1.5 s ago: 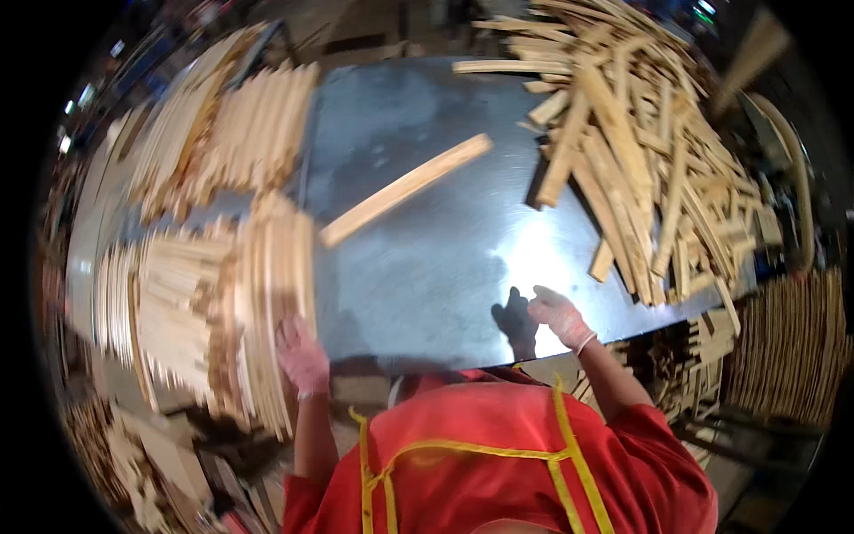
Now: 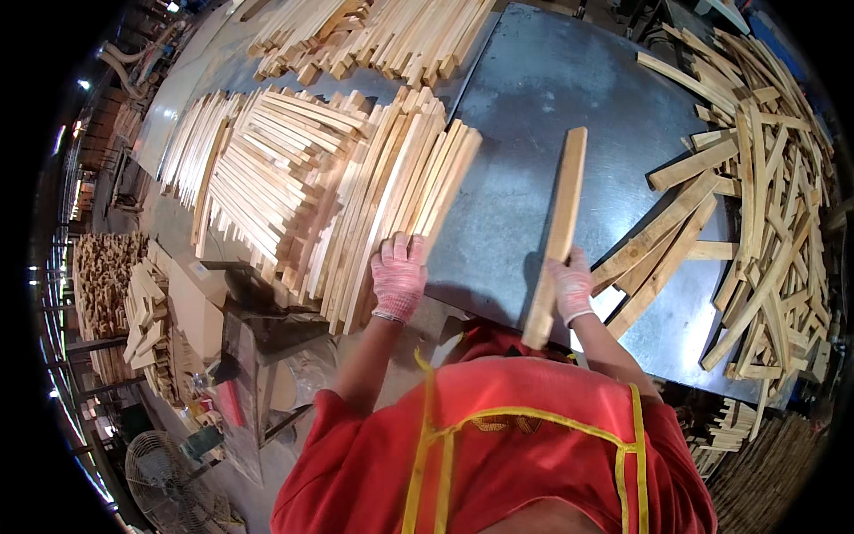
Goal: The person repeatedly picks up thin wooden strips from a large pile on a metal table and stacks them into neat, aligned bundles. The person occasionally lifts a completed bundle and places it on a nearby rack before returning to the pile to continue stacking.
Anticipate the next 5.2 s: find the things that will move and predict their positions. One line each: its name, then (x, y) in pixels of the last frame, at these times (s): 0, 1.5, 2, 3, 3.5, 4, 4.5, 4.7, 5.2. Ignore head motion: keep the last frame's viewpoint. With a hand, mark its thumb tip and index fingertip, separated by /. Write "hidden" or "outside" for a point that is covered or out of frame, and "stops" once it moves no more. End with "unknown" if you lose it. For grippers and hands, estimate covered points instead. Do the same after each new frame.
light wooden strip: (443, 194) (441, 223) hidden hidden hidden hidden hidden hidden hidden
small bunch of wooden strips: (556, 234) (561, 241) (490, 214) hidden hidden hidden hidden hidden hidden
pale wooden strip: hidden hidden hidden hidden hidden hidden (751, 304) (750, 289) (645, 241)
left hand: (419, 265)/(416, 235) (523, 303)/(521, 265) (444, 328)/(434, 293) (587, 316)/(592, 283) (558, 324)/(562, 293) (564, 366)/(570, 337) (563, 346)/(556, 318) (573, 349)/(564, 322) (574, 339)/(566, 313)
right hand: (550, 261)/(559, 251) (560, 265)/(559, 252) (492, 255)/(500, 242) (763, 272)/(764, 266) (589, 465)/(586, 459) (570, 499)/(565, 489) (732, 365)/(751, 353) (729, 353)/(748, 338) (623, 267)/(636, 245)

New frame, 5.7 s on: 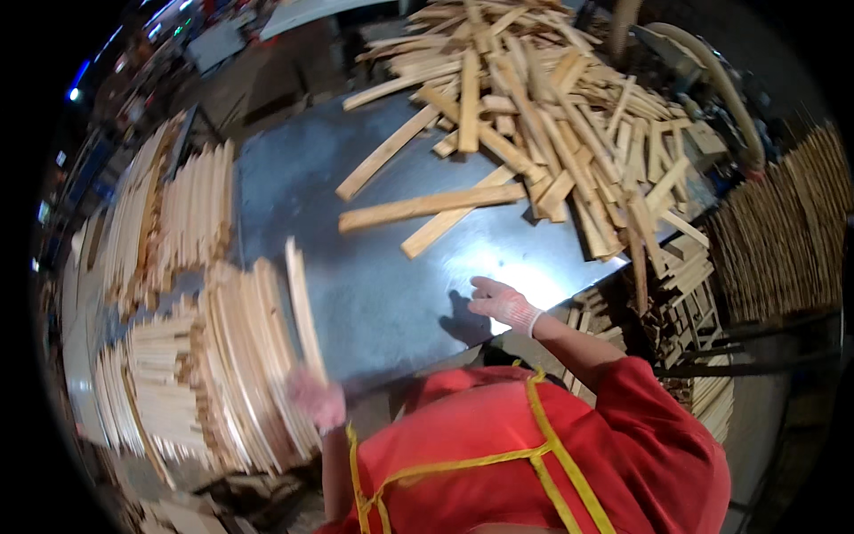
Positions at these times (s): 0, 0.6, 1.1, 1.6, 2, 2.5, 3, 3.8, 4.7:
tan wooden strip: (430, 207) (430, 207) (430, 207) (430, 207) (430, 207) (414, 207) (398, 214) (338, 302) hidden
small bunch of wooden strips: hidden (648, 255) (624, 248) (559, 246) (415, 206) (354, 302) (360, 289) (305, 315) hidden
flat light wooden strip: (456, 214) (456, 214) (456, 214) (456, 214) (456, 214) (456, 214) (456, 214) (456, 214) (477, 212)
left hand: (326, 381)/(300, 368) (384, 370)/(370, 339) (476, 324)/(468, 297) (493, 328)/(486, 296) (422, 294)/(396, 279) (359, 355)/(346, 354) (403, 347)/(372, 328) (363, 348)/(336, 339) (449, 268)/(437, 243)
right hand: (470, 305)/(475, 280) (648, 252)/(671, 245) (614, 235)/(636, 226) (545, 234)/(554, 219) (402, 196)/(406, 184) (478, 197)/(482, 170) (475, 188)/(476, 170) (358, 350)/(357, 338) (597, 194)/(614, 178)

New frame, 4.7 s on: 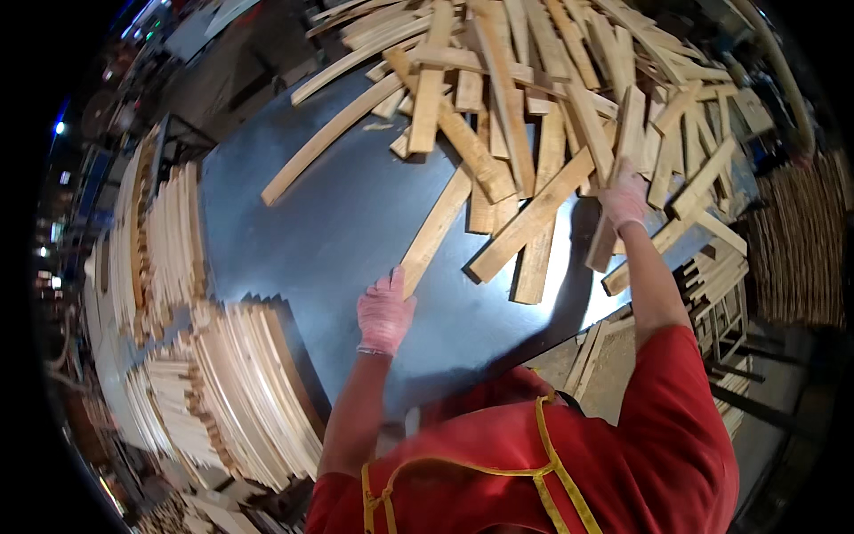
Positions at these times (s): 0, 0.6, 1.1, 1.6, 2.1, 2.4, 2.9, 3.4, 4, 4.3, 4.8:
flat light wooden strip: (435, 230) (355, 342) (302, 379) (298, 387) hidden hidden hidden hidden hidden hidden hidden
pale wooden strip: (617, 180) (377, 344) (312, 357) (312, 379) (312, 379) (312, 379) hidden hidden hidden hidden hidden
long flat wooden strip: (536, 214) (536, 214) (536, 214) (450, 251) (412, 271) (385, 302) (337, 337) hidden hidden hidden hidden
few flat wooden strips: hidden (543, 219) (543, 219) (548, 212) (495, 277) (470, 277) (312, 364) (309, 359) (309, 359) hidden hidden
orange-brown wooden strip: hidden hidden hidden hidden (397, 201) (397, 201) (397, 201) (478, 131) (362, 314) (328, 375) (351, 336)
aligned bundle of wooden strips: hidden hidden hidden hidden hidden hidden hidden (286, 393) (286, 393) (294, 409) (287, 421)
left hand: (407, 304)/(391, 275) (387, 392)/(383, 367) (359, 437)/(329, 426) (411, 368)/(378, 340) (405, 402)/(390, 374) (380, 428)/(367, 403) (375, 429)/(339, 413) (365, 426)/(333, 412) (366, 422)/(338, 409) (343, 469)/(328, 470) (332, 484)/(338, 478)
right hand: (602, 187)/(627, 163) (387, 400)/(391, 357) (321, 403)/(329, 381) (545, 193)/(569, 189) (495, 288)/(508, 264) (466, 277)/(502, 232) (338, 401)/(339, 352) (486, 158)/(521, 146) (418, 358)/(425, 319) (365, 417)/(353, 374) (383, 382)/(381, 348)

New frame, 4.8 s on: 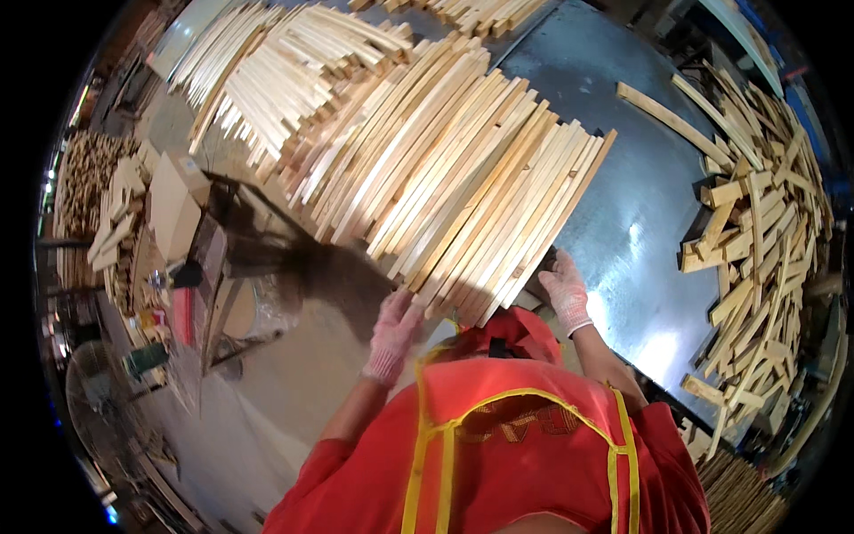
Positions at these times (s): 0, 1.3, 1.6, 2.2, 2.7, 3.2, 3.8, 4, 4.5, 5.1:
orange-brown wooden strip: (560, 220) (569, 193) (581, 213) hidden hidden hidden hidden hidden hidden hidden
aligned bundle of wooden strips: (487, 207) (495, 174) (529, 195) stops
pair of wooden strips: hidden (740, 336) (740, 336) (732, 332) (637, 276) (580, 224) (587, 249) (587, 249) hidden hidden
flat grained wooden strip: (716, 395) (716, 395) (716, 395) (716, 395) (716, 395) (715, 396) (721, 283) (691, 272) (649, 281) hidden
light wooden strip: hidden hidden hidden hidden hidden hidden (779, 282) (766, 280) (689, 276) (552, 233)
left hand: (408, 299)/(414, 299) (363, 182)/(345, 131) (418, 222)/(395, 171) (562, 290)/(585, 255) (599, 282)/(596, 269) (521, 252)/(536, 211) (656, 329)/(661, 288) (616, 310)/(627, 268) (604, 314)/(608, 299) (439, 275)/(429, 235)
right hand: (540, 274)/(559, 251) (512, 240)/(543, 209) (630, 275)/(642, 252) (712, 322)/(711, 321) (625, 331)/(627, 309) (691, 388)/(699, 376) (750, 269)/(756, 270) (735, 296)/(752, 301) (665, 300)/(673, 286) (607, 281)/(606, 264)

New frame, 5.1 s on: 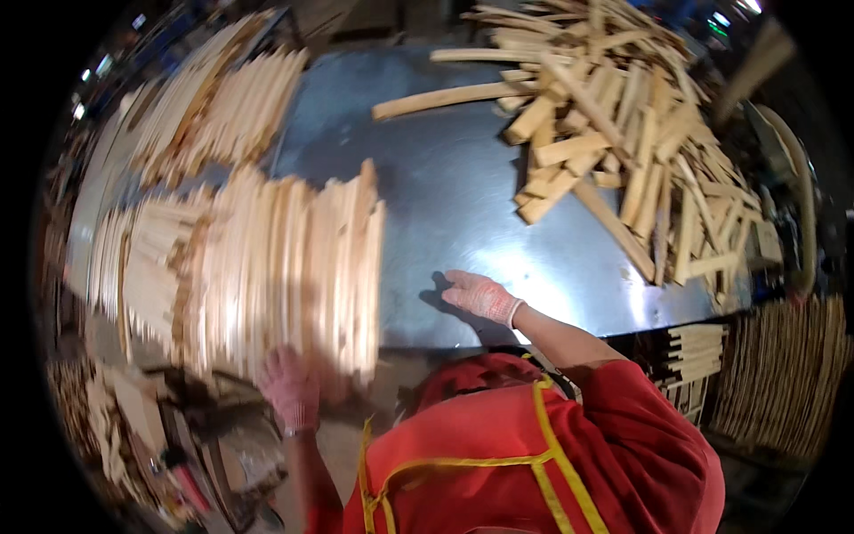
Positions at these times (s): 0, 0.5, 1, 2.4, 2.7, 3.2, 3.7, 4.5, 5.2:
flat pale wooden strip: (583, 104) (583, 98) (567, 197) (598, 253) (579, 239) (467, 256) (385, 261) (412, 269) (416, 298)
tan wooden strip: hidden hidden hidden (626, 229) (614, 227) (492, 263) (403, 262) (423, 267) (426, 296)
pair of wooden strips: hidden hidden hidden hidden hidden hidden (669, 259) (572, 222) (507, 240)
left hand: (310, 373)/(282, 347) (454, 315)/(449, 274) (492, 314)/(480, 275) (564, 307)/(552, 301) (542, 324)/(535, 293) (476, 343)/(450, 304) (397, 337)/(376, 306) (437, 348)/(394, 322) (517, 360)/(503, 327)
right hand: (445, 295)/(447, 277) (591, 142)/(606, 122) (589, 229)/(596, 210) (594, 265)/(593, 259) (574, 265)/(573, 256) (460, 393)/(450, 368) (617, 242)/(622, 245) (570, 305)/(597, 272) (495, 312)/(502, 285)

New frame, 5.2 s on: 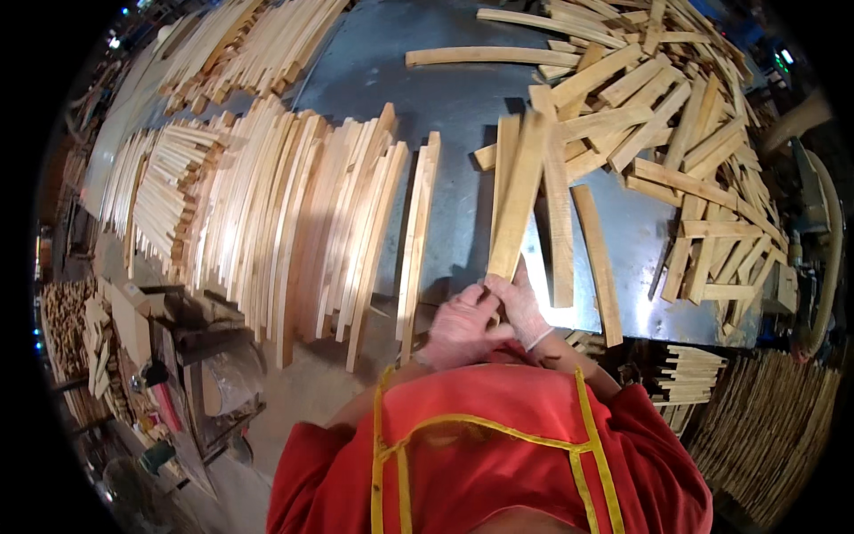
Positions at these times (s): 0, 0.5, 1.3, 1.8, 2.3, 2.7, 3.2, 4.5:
flat pale wooden strip: (411, 247) (411, 210) hidden hidden hidden hidden hidden hidden
tan wooden strip: (422, 247) (422, 209) hidden hidden hidden hidden hidden hidden
curved tan wooden strip: (598, 264) (598, 264) (559, 283) (581, 187) (551, 159) (500, 232) (426, 232) (424, 215)
long flat wooden strip: (556, 198) (556, 198) (556, 198) (525, 225) (450, 246) (402, 244) (401, 238) hidden
left hand: (503, 332)/(496, 295) (412, 282)/(396, 249) (413, 288)/(401, 254) (463, 296)/(448, 253) (448, 358)/(443, 336) (395, 312)/(383, 283) (423, 296)/(400, 267) (409, 287)/(382, 257)
right hand: (490, 277)/(505, 251) (643, 91)/(648, 88) (532, 292)/(538, 253) (574, 193)/(579, 175) (566, 176)/(557, 139) (478, 194)/(493, 194) (425, 133)/(431, 132) (568, 142)/(583, 109)

